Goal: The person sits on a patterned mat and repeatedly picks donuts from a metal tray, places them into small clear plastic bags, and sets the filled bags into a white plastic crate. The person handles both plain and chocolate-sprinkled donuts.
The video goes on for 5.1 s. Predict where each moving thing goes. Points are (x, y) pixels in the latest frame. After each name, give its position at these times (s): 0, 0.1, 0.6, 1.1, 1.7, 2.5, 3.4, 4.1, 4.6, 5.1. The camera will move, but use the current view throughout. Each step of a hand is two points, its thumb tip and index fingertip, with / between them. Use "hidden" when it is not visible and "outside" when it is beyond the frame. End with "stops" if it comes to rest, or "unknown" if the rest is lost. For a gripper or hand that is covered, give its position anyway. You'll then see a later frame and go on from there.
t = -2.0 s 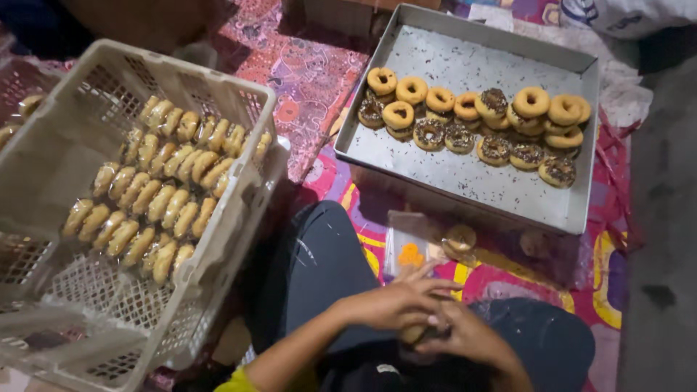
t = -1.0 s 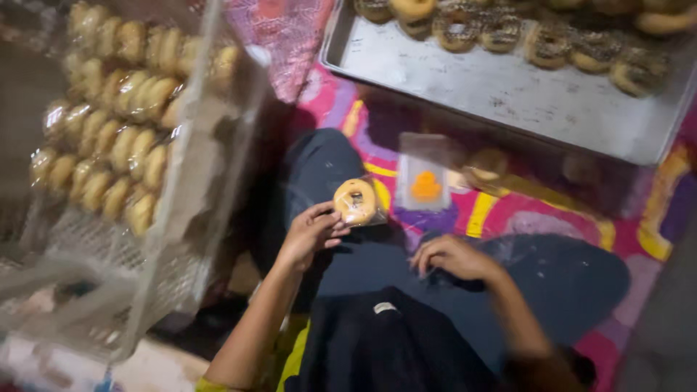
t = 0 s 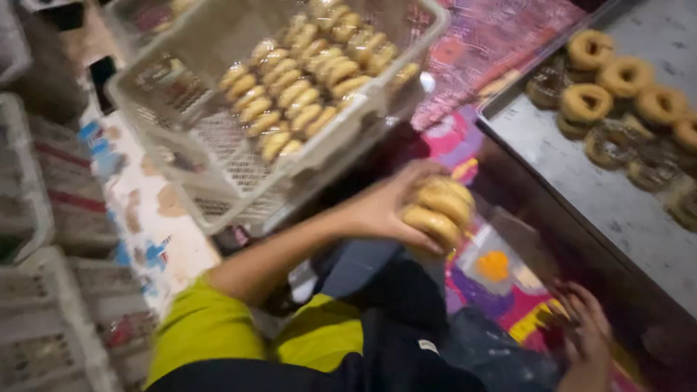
bagged donut: (438, 213) (324, 138) (251, 182) (248, 196) stops
chocolate-sprinkled donut: (586, 102) (586, 102) (586, 102) (586, 102) (586, 102) (582, 104) (517, 279) (503, 327) (460, 364) (456, 284)
clear plastic bag with yellow logo: hidden hidden hidden hidden hidden (452, 184) (518, 231) (509, 309) (457, 363) (454, 286)
left hand: (427, 248)/(439, 172) (334, 182)/(319, 106) (257, 194)/(237, 153) (248, 181)/(226, 144) (470, 265)/(488, 232) (440, 172)/(457, 175) (531, 256)/(542, 251) (503, 287)/(516, 296) (479, 353)/(486, 361) (449, 245)/(464, 247)
right hand: (576, 294)/(571, 279) (576, 292)/(572, 278) (566, 278)/(561, 271) (584, 322)/(577, 309) (495, 242)/(498, 236) (584, 126)/(583, 108) (533, 308)/(542, 282) (538, 325)/(547, 306) (507, 379)/(542, 333) (488, 269)/(477, 261)

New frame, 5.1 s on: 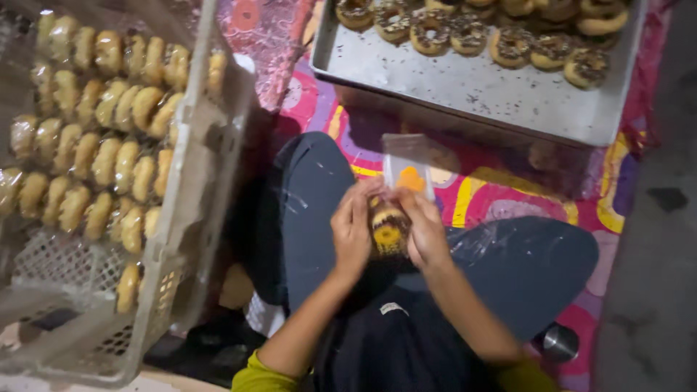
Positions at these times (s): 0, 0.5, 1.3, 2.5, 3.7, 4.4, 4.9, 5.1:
chocolate-sprinkled donut: (388, 226) (347, 201) (474, 166) stops
chocolate-sprinkled donut: (586, 66) (586, 66) (586, 66) (586, 66) (434, 170) (472, 263) (443, 273) (434, 329)
clear plastic bag with yellow logo: (388, 229) (342, 201) hidden hidden hidden hidden hidden hidden
clear plastic bag with yellow logo: hidden hidden hidden (408, 150) (434, 158) (479, 247) (443, 269) (433, 328)
left hand: (363, 198)/(377, 190) (336, 212)/(328, 203) (406, 201)/(395, 160) (402, 139)/(416, 141) (454, 167)/(460, 166) (472, 218)/(476, 216) (449, 251)/(459, 242) (453, 299)/(464, 302)
right hand: (406, 195)/(394, 194) (370, 201)/(376, 205) (399, 167)/(399, 157) (543, 127)/(571, 99) (484, 200)/(523, 173) (510, 226)/(518, 208) (536, 250)/(549, 223) (468, 309)/(462, 245)

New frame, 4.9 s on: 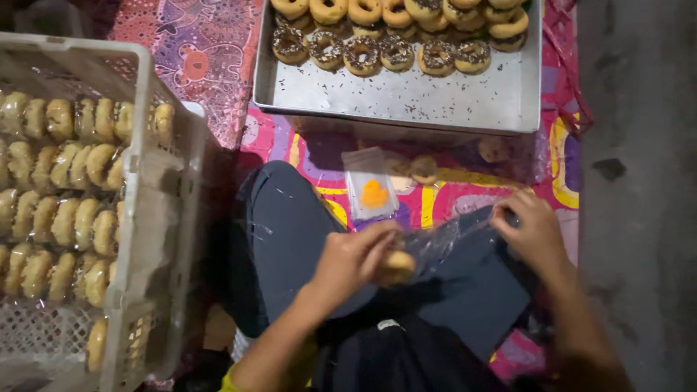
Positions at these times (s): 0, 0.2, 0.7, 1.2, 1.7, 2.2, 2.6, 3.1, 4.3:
chocolate-sprinkled donut: (394, 267) (391, 320) (363, 252) (289, 211) (423, 162) (439, 162) stops
chocolate-sprinkled donut: (472, 56) (472, 56) (472, 56) (472, 56) (472, 56) (472, 56) (472, 56) (482, 46) (422, 235)
clear plastic bag with yellow logo: (396, 264) (395, 320) (364, 253) (289, 212) hidden hidden hidden hidden hidden
clear plastic bag with yellow logo: hidden hidden hidden hidden hidden hidden (359, 169) (358, 149) (421, 225)
left hand: (399, 246)/(406, 235) (409, 289)/(419, 290) (335, 219)/(345, 218) (277, 232)/(276, 232) (360, 203)/(353, 186) (371, 201)/(353, 167) (342, 166)/(350, 167) (344, 139)/(367, 138) (406, 210)/(409, 203)
right hand: (486, 229)/(491, 202) (438, 298)/(420, 239) (376, 220)/(366, 222) (318, 210)/(316, 211) (428, 165)/(438, 163) (359, 179)/(364, 178) (378, 207)/(369, 184) (457, 72)/(515, 18) (431, 207)/(428, 199)

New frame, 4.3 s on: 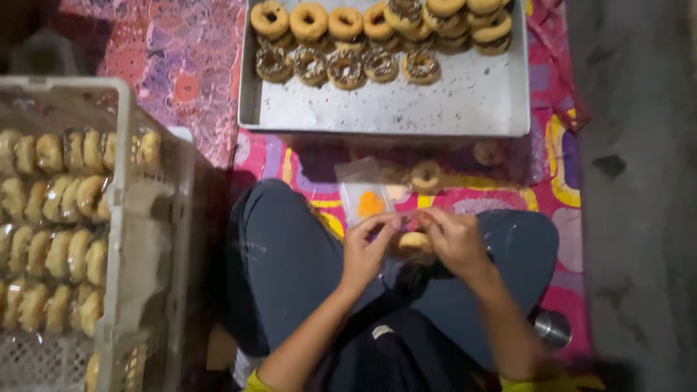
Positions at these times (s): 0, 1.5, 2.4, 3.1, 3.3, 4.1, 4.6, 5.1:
chocolate-sprinkled donut: (426, 176) (426, 176) (387, 181) hidden hidden hidden hidden hidden
chocolate-sprinkled donut: (414, 244) (306, 236) (380, 173) (52, 334) hidden hidden hidden hidden
clear plastic bag with yellow logo: (412, 234) (300, 231) hidden hidden hidden hidden hidden hidden
left hand: (397, 220)/(400, 211) (296, 250)/(291, 247) (392, 192)/(361, 162) (59, 329)/outside (81, 330)/(5, 299) (368, 208)/(354, 170) (361, 209)/(345, 177) (311, 152)/(330, 146)
right hand: (421, 215)/(418, 207) (332, 231)/(329, 231) (427, 178)/(418, 173) (419, 151)/(411, 156) (423, 152)/(417, 156) (372, 184)/(370, 174) (355, 189)/(352, 175) (414, 102)/(439, 66)

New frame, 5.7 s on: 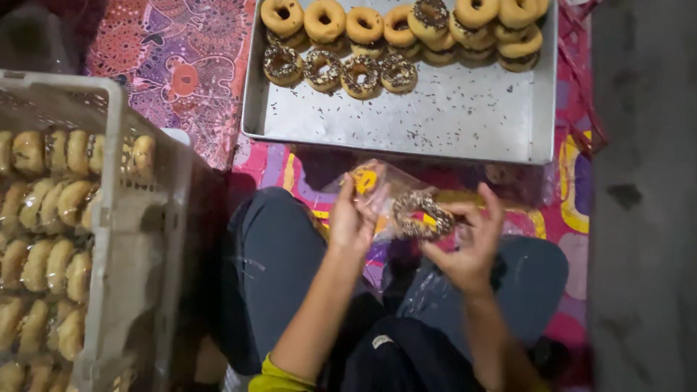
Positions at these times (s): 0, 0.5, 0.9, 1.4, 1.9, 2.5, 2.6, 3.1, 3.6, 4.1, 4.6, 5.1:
chocolate-sprinkled donut: (421, 217) (394, 223) (416, 292) (386, 326) (355, 326) (303, 263) (325, 262) (430, 187) stops
chocolate-sprinkled donut: (397, 74) (397, 74) (397, 74) (397, 74) (397, 74) (397, 74) (397, 74) (397, 74) (397, 74) (397, 73) (379, 201) (383, 204)
clear plastic bag with yellow logo: (370, 187) (377, 205) (411, 268) (385, 314) (360, 320) (302, 257) (329, 262) hidden hidden hidden hidden hidden
clear plastic bag with yellow logo: hidden hidden hidden hidden hidden hidden hidden hidden (344, 205) (311, 187) (355, 183) (373, 194)
left hand: (349, 174)/(373, 164) (396, 208)/(409, 201) (390, 249)/(403, 247) (391, 313)/(398, 300) (328, 274)/(349, 267) (291, 272)/(290, 265) (309, 270)/(308, 259) (368, 226)/(351, 188) (339, 187)/(334, 181) (288, 178)/(306, 167) (318, 177)/(341, 167) (380, 198)/(391, 193)
right hand: (421, 237)/(481, 178) (424, 249)/(467, 218) (431, 250)/(429, 238) (457, 265)/(469, 252) (366, 278)/(356, 268) (329, 254)/(331, 252) (349, 253)/(351, 238) (372, 199)/(376, 193) (364, 223)/(352, 199) (386, 92)/(422, 43) (386, 230)/(430, 182) (394, 242)/(433, 209)

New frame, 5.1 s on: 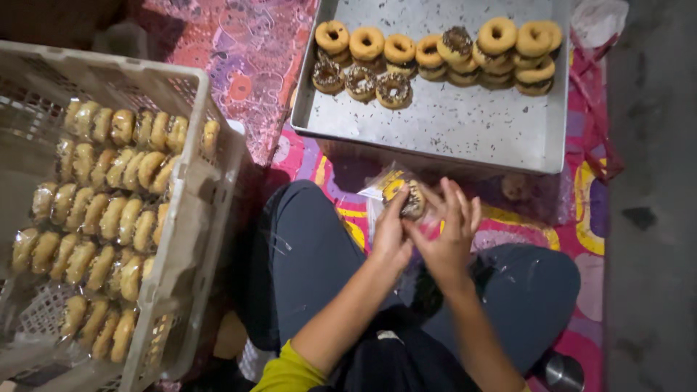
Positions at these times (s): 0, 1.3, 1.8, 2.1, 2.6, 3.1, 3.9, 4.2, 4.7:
chocolate-sprinkled donut: (404, 196) (399, 333) (347, 244) (329, 266) (452, 197) (455, 199) hidden hidden hidden
chocolate-sprinkled donut: (393, 90) (393, 90) (393, 90) (393, 90) (393, 90) (393, 90) (393, 90) (406, 105) (407, 208)
clear plastic bag with yellow logo: (395, 188) (404, 334) (348, 245) (327, 261) hidden hidden hidden hidden hidden
clear plastic bag with yellow logo: hidden hidden hidden hidden hidden hidden (328, 183) (341, 179) (375, 196)
left hand: (402, 192)/(411, 189) (401, 302)/(408, 305) (330, 249)/(333, 247) (318, 278)/(315, 274) (392, 226)/(376, 201) (389, 235)/(375, 194) (314, 172)/(328, 163) (325, 169)/(341, 160) (349, 185)/(369, 176)
right hand: (412, 226)/(448, 191) (428, 318)/(423, 267) (368, 239)/(362, 239) (350, 266)/(351, 264) (448, 202)/(458, 205) (379, 212)/(380, 208) (386, 119)/(418, 69) (393, 130)/(434, 66) (404, 228)/(452, 175)

